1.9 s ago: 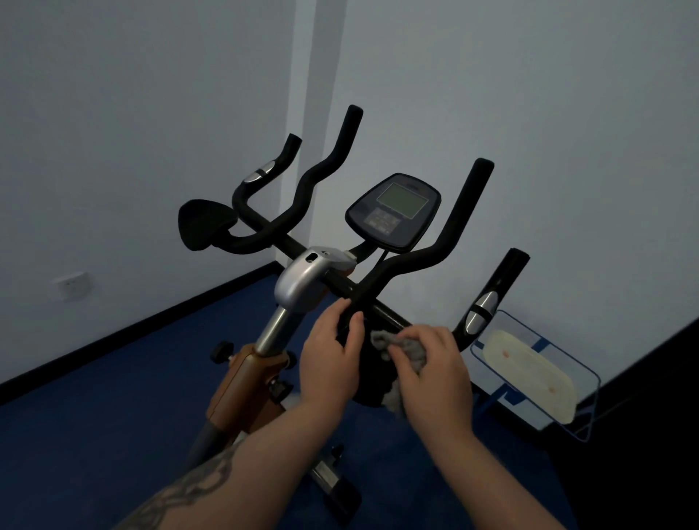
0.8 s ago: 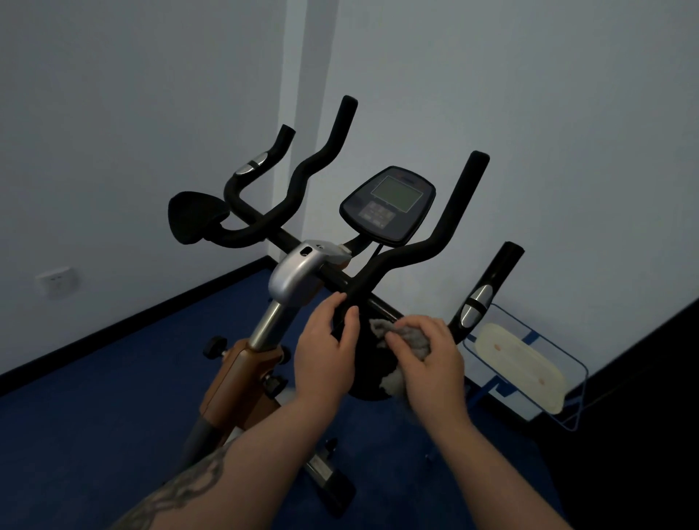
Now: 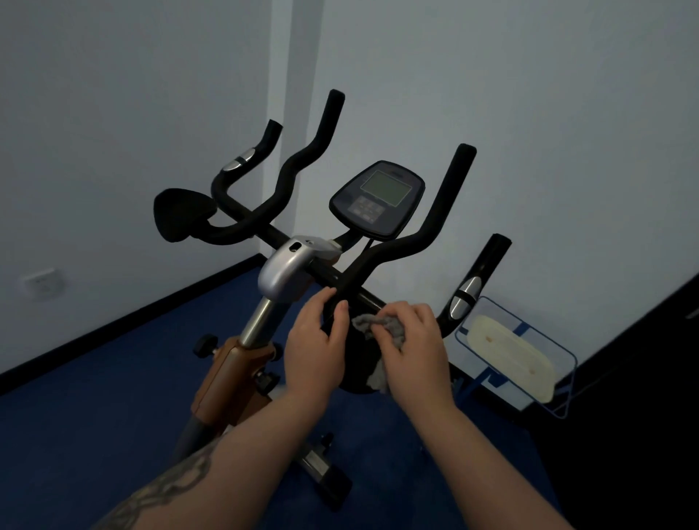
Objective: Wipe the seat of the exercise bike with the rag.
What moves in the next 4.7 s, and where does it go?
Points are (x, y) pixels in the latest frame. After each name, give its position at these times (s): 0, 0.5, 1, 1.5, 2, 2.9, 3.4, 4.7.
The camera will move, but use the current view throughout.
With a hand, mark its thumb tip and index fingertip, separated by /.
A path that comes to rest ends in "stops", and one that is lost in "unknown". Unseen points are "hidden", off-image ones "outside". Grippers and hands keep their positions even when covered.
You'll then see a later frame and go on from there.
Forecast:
gray cleaning rag: (383, 333) (390, 352) (391, 368) (388, 356) (387, 341) (407, 354) (404, 317) (386, 307)
left hand: (340, 302)/(338, 288) (341, 303)/(341, 289) (341, 302)/(339, 289) (341, 301)/(341, 287) (342, 302)/(341, 288) (338, 308)/(336, 284) (362, 306)/(356, 285) (369, 307)/(356, 285)
right hand: (375, 324)/(375, 319) (368, 341)/(381, 341) (370, 358)/(379, 357) (371, 347)/(380, 345) (369, 329)/(381, 327) (384, 347)/(398, 344) (398, 319)/(383, 309) (393, 323)/(380, 317)

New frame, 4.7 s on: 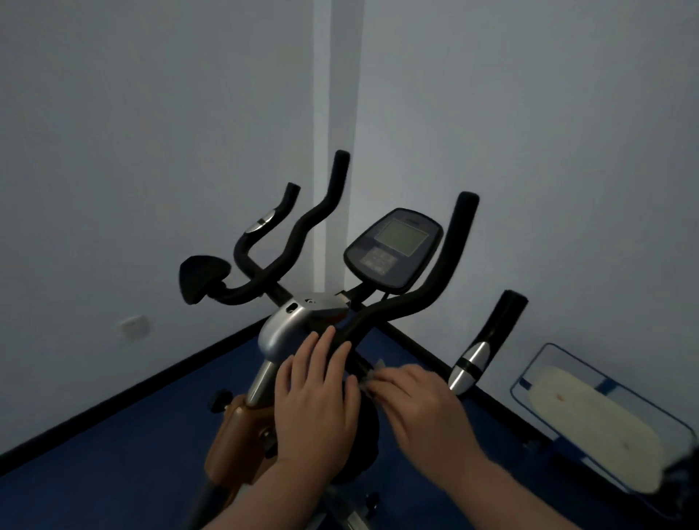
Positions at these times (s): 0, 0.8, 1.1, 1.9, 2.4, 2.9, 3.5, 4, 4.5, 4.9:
gray cleaning rag: (375, 377) (485, 349) (505, 319) (496, 318) (470, 343) (462, 359) (379, 376) (356, 364) (367, 369) (376, 380)
left hand: (350, 378)/(344, 350) (383, 377)/(391, 362) (384, 379)/(393, 366) (385, 377)/(394, 366) (383, 375)/(389, 368) (380, 374)/(385, 372) (352, 369)/(355, 356) (329, 362)/(330, 345) (325, 365)/(328, 351) (328, 359)/(328, 351)
right hand: (380, 396)/(368, 388) (484, 347)/(493, 341) (503, 317)/(518, 312) (497, 326)/(513, 302) (465, 344)/(471, 330) (478, 371)/(469, 346) (376, 379)/(358, 347) (356, 370)/(342, 359) (374, 377)/(358, 369) (374, 371)/(367, 371)

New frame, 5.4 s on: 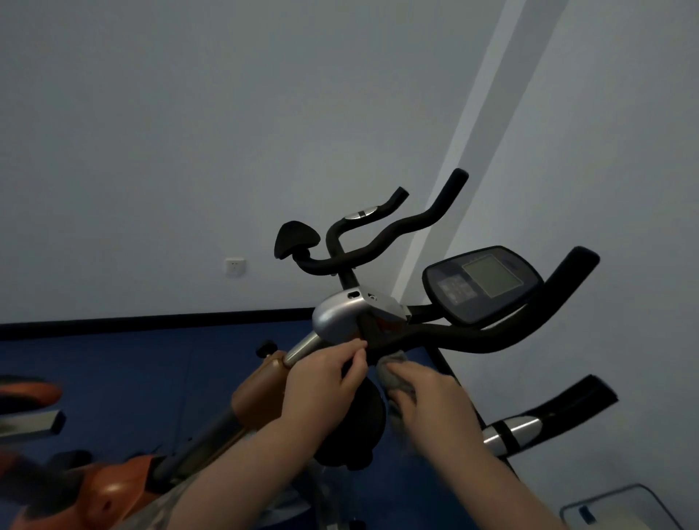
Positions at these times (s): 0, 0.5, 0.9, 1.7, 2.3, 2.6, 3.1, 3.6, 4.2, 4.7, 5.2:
gray cleaning rag: (393, 377) (381, 325) (376, 320) (373, 321) (370, 318) (450, 331) (486, 330) (525, 292) (523, 301) (489, 308) (481, 338)
right hand: (393, 386)/(379, 374) (367, 327)/(374, 324) (358, 321)/(363, 314) (353, 323)/(352, 321) (354, 326)/(354, 317) (443, 317)/(447, 305) (484, 313)/(496, 294) (513, 304)/(524, 287) (522, 304)/(529, 289) (489, 320)/(489, 303) (478, 335)/(486, 313)

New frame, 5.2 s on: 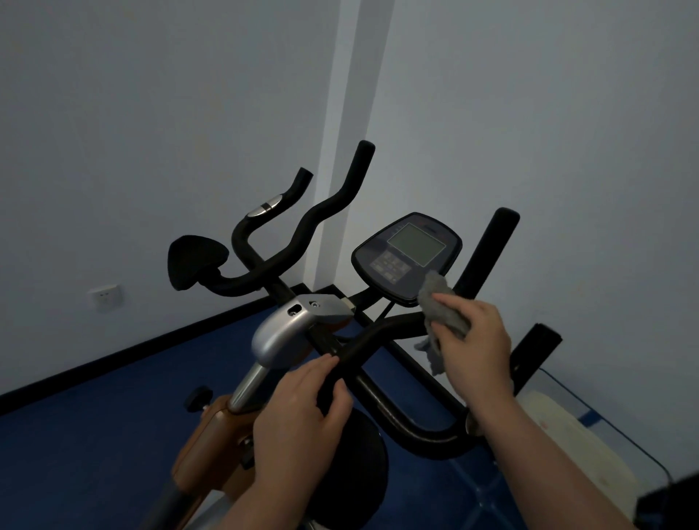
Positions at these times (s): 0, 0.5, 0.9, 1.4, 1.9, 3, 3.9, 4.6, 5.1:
gray cleaning rag: (440, 317) (397, 327) (384, 335) (368, 345) (435, 477) outside outside outside hidden
left hand: (342, 385)/(345, 356) (341, 385)/(341, 356) (341, 386)/(342, 356) (326, 388)/(328, 368) (441, 456)/(422, 406) outside outside unknown
right hand: (437, 315)/(438, 291) (389, 329)/(388, 307) (376, 346)/(376, 320) (360, 363)/(353, 341) (441, 455)/(408, 400) outside outside outside unknown

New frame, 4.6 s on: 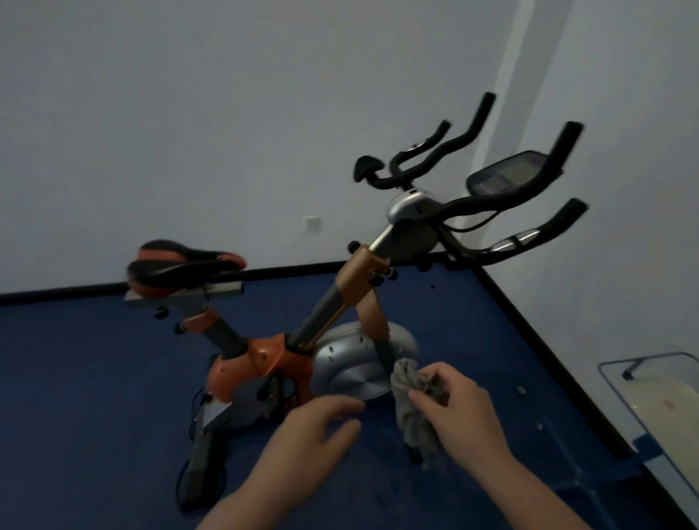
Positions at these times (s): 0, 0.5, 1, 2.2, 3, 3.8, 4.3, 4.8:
gray cleaning rag: (414, 407) (234, 459) (120, 397) (142, 252) (149, 261) (144, 260) (164, 254) (201, 252)
left hand: (361, 422)/(372, 405) (157, 441)/(166, 431) (46, 378)/(56, 371) (113, 264)/(117, 257) (116, 278)/(132, 253) (112, 276)/(122, 252) (116, 262)/(130, 266) (126, 258)/(131, 264)
right hand: (408, 391)/(413, 387) (234, 456)/(233, 441) (125, 393)/(120, 382) (119, 260)/(127, 266) (136, 263)/(148, 259) (129, 270)/(139, 255) (152, 259)/(166, 247) (192, 257)/(197, 243)

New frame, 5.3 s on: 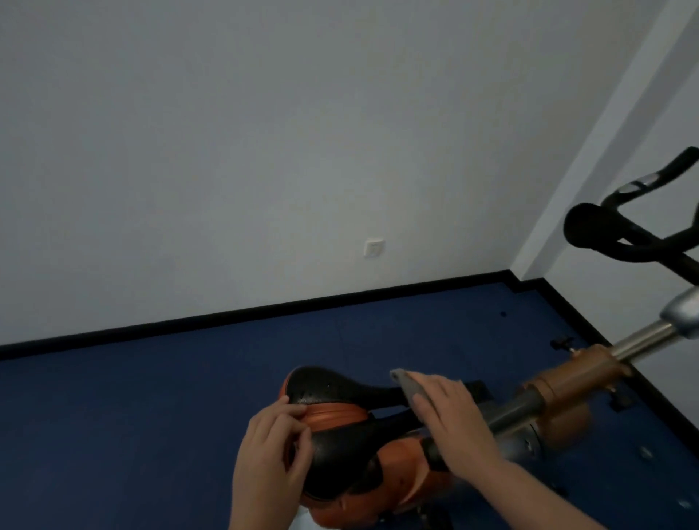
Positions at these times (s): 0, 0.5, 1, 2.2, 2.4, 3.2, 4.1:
gray cleaning rag: (411, 386) (411, 388) (344, 377) (300, 391) (303, 377) (307, 400) (335, 402)
left hand: (312, 434)/(311, 439) (309, 435)/(310, 430) (302, 425)/(273, 392) (304, 443)/(283, 420) (306, 440)/(289, 422) (307, 440)/(294, 422) (319, 451)/(286, 397)
right hand: (417, 392)/(405, 369) (406, 392)/(406, 399) (351, 385)/(334, 358) (306, 412)/(280, 405) (289, 378)/(296, 381) (309, 392)/(278, 391) (335, 393)/(322, 360)

